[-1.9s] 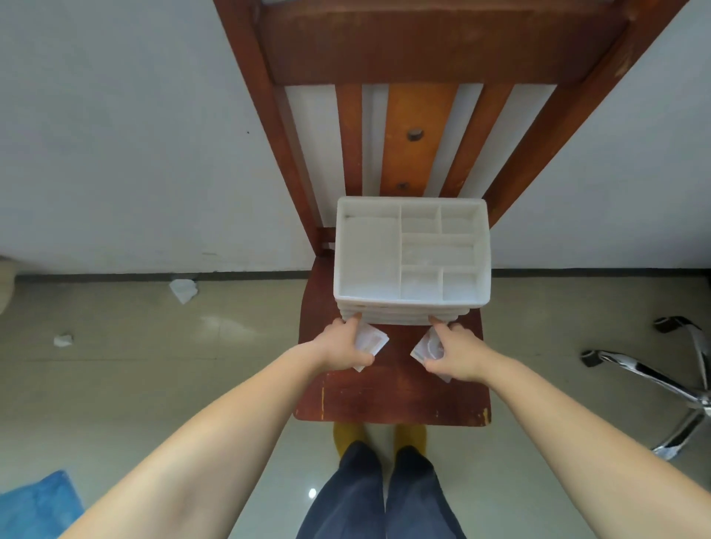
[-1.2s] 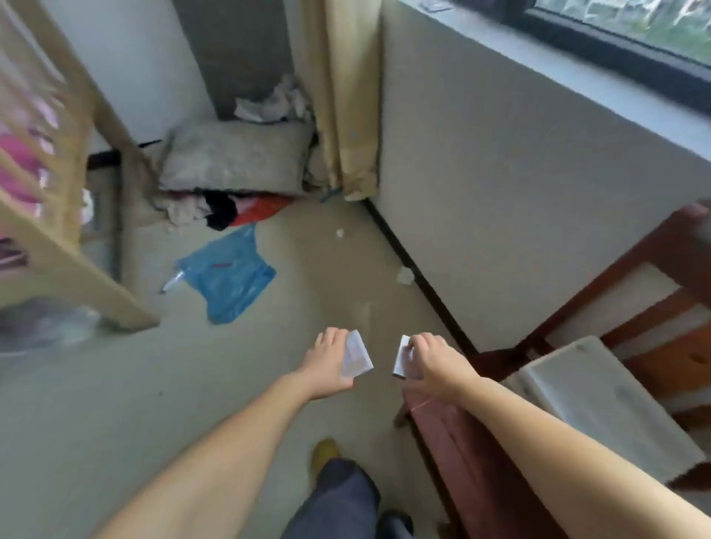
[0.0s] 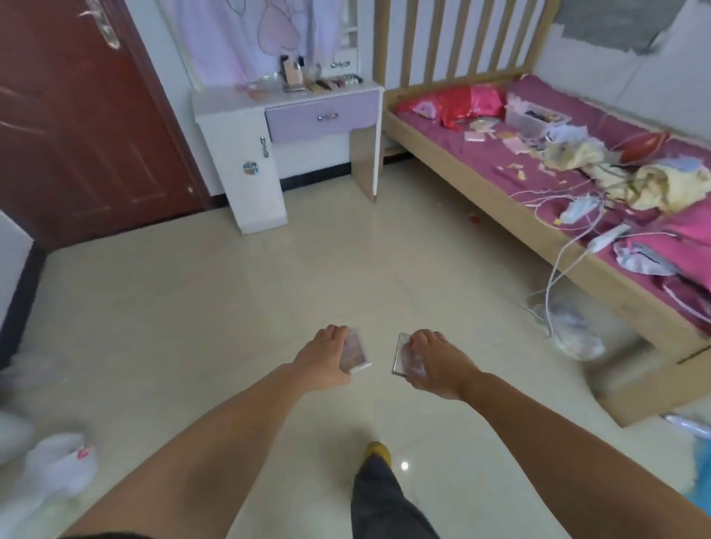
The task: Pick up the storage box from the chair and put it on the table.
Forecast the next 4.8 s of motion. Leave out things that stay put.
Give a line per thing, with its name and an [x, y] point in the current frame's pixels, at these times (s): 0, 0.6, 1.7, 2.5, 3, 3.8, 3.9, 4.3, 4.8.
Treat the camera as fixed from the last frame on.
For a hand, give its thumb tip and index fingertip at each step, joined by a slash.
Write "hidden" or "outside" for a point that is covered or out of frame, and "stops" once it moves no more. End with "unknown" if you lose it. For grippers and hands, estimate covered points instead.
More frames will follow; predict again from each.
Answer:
clear pastel eyeshadow palette: [353, 351] [279, 200] [269, 98] [272, 97] hidden hidden hidden hidden hidden
silver square makeup case: [408, 356] [320, 192] [287, 90] [288, 93] hidden hidden hidden hidden hidden
left hand: [343, 369]/[346, 333] [278, 206]/[272, 191] [269, 99]/[264, 93] [275, 96]/[274, 89] [304, 74]/[308, 79] [283, 153]/[303, 156] [275, 164]/[296, 168] [241, 219]/[262, 228] [286, 316]/[309, 338]
right hand: [406, 371]/[409, 340] [321, 198]/[321, 188] [288, 93]/[288, 88] [286, 92]/[288, 93] [318, 76]/[330, 74] [260, 141]/[281, 177] [261, 172]/[271, 189] [219, 234]/[221, 254] [245, 338]/[245, 368]

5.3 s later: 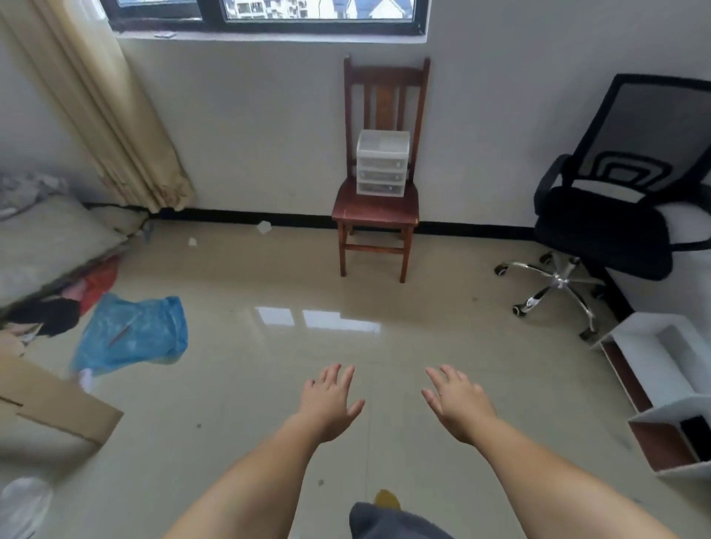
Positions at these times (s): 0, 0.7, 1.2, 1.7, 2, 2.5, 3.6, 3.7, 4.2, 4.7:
tan four-pan palette: hidden hidden hidden hidden [371, 167] [370, 186] [369, 196] [370, 194] [361, 170] [325, 174]
dark nine-pan eyeshadow palette: hidden hidden hidden hidden [382, 165] [384, 172] [383, 177] [384, 175] [377, 152] [339, 149]
left hand: [362, 392]/[350, 357] [329, 194]/[325, 185] [369, 156]/[368, 147] [364, 166]/[372, 152] [361, 167]/[372, 153] [369, 191]/[374, 188] [372, 197]/[370, 192] [373, 195]/[370, 186] [360, 174]/[360, 164] [331, 178]/[315, 168]
right hand: [424, 384]/[428, 364] [372, 202]/[379, 200] [385, 175]/[388, 178] [380, 187]/[380, 184] [377, 204]/[377, 199] [387, 187]/[385, 184] [380, 192]/[387, 192] [382, 190]/[388, 188] [378, 171]/[378, 165] [345, 165]/[333, 160]

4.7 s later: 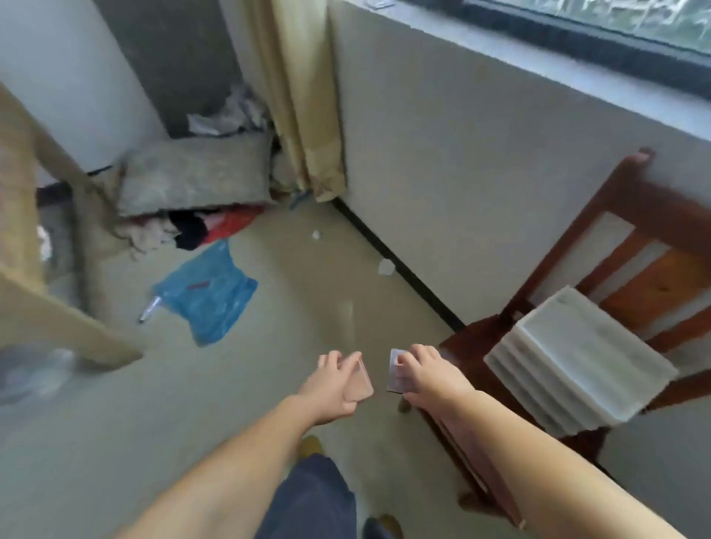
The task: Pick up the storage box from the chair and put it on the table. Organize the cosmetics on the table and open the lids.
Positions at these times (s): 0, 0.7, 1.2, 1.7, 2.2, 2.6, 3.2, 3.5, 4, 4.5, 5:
tan four-pan palette: [355, 380] outside hidden hidden hidden hidden hidden hidden hidden hidden hidden
dark nine-pan eyeshadow palette: [401, 371] outside hidden hidden hidden hidden hidden hidden hidden hidden hidden
left hand: [356, 400]/[358, 348] outside unknown
right hand: [406, 390]/[403, 357] outside outside unknown

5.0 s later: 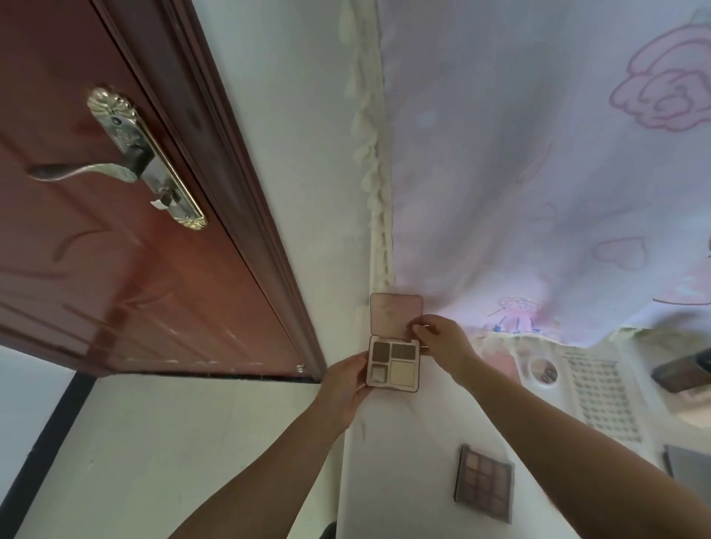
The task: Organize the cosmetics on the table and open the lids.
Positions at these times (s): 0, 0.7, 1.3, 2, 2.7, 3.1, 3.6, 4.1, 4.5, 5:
dark nine-pan eyeshadow palette: [484, 483] [484, 483] [468, 459] [387, 448] [377, 441] stops
round pink powder compact: [573, 486] [573, 486] [573, 486] [573, 486] [573, 486] [573, 486] [566, 483] [444, 498] [388, 536] [372, 525]
left hand: [372, 360]/[387, 356] [362, 376]/[365, 362] [455, 440]/[471, 454] [372, 427]/[410, 438] [352, 435]/[357, 420] [486, 472]/[498, 459] [542, 477]/[560, 478] [425, 460]/[462, 476] [351, 518]/[370, 508] [335, 490]/[351, 484]
right hand: [417, 330]/[407, 331] [439, 366]/[434, 358] [465, 486]/[467, 445] [396, 424]/[389, 411] [379, 385]/[377, 382] [547, 431]/[534, 421] [567, 513]/[551, 456] [452, 473]/[453, 458] [395, 457]/[388, 472] [415, 444]/[408, 451]

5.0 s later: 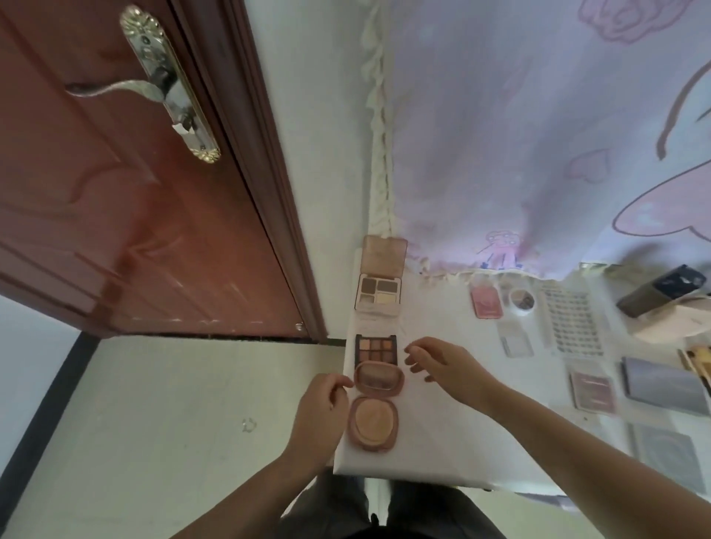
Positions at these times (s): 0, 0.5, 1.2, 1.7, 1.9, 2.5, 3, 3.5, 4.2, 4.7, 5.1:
small pink blush case: [485, 301] [481, 301] [488, 313] [449, 298] [423, 289] stops
small round concealer pot: [521, 300] hidden hidden hidden hidden hidden [505, 294] [495, 299] [483, 297] [459, 287] [460, 288]
small round lid with logo: [521, 299] hidden hidden hidden hidden hidden [507, 292] [501, 295] [498, 290] [488, 271] [480, 280]
left hand: [340, 384]/[354, 379] [473, 307]/[463, 296] [471, 301]/[497, 304] [437, 301]/[453, 301] [424, 299]/[432, 292] [463, 312]/[470, 306] [491, 280]/[514, 289] [491, 281]/[512, 302] [480, 286]/[492, 300] [476, 295]/[460, 277] [464, 306]/[445, 283]
right hand: [410, 347]/[404, 356] [481, 309]/[478, 299] [489, 321]/[483, 303] [463, 273]/[456, 276] [434, 266]/[434, 274] [510, 292]/[505, 281] [501, 290]/[507, 291] [503, 306]/[482, 280] [505, 299]/[490, 273] [483, 281]/[483, 261] [481, 290]/[481, 265]

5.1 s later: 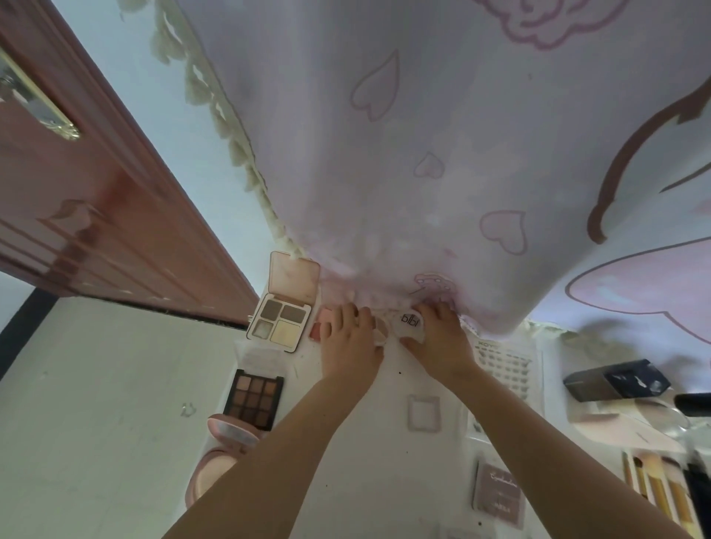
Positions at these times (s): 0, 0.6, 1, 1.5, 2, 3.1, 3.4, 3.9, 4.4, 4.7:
clear pastel eyeshadow palette: outside outside outside outside outside outside [392, 533] [302, 519] [270, 519] [270, 519]
small round concealer pot: [378, 330] [365, 331] [360, 335] stops
small round lid with logo: [408, 322] [391, 320] stops
small clear square highlighter case: [423, 412] [423, 412] [416, 410] [393, 397] [314, 393] [304, 396] stops
left hand: [377, 352]/[362, 320] [373, 368]/[354, 332] [401, 409]/[413, 402] [382, 389]/[402, 399] [317, 411]/[320, 409] outside [377, 489]/[417, 515] [279, 525]/[300, 535] outside [411, 519]/[429, 528]
right hand: [403, 336]/[413, 304] [408, 341]/[410, 308] [417, 435]/[417, 411] [412, 378]/[405, 381] [325, 345]/[321, 344] outside outside/[383, 508] [321, 422]/[312, 427] [327, 422]/[324, 413] [492, 451]/[482, 438]

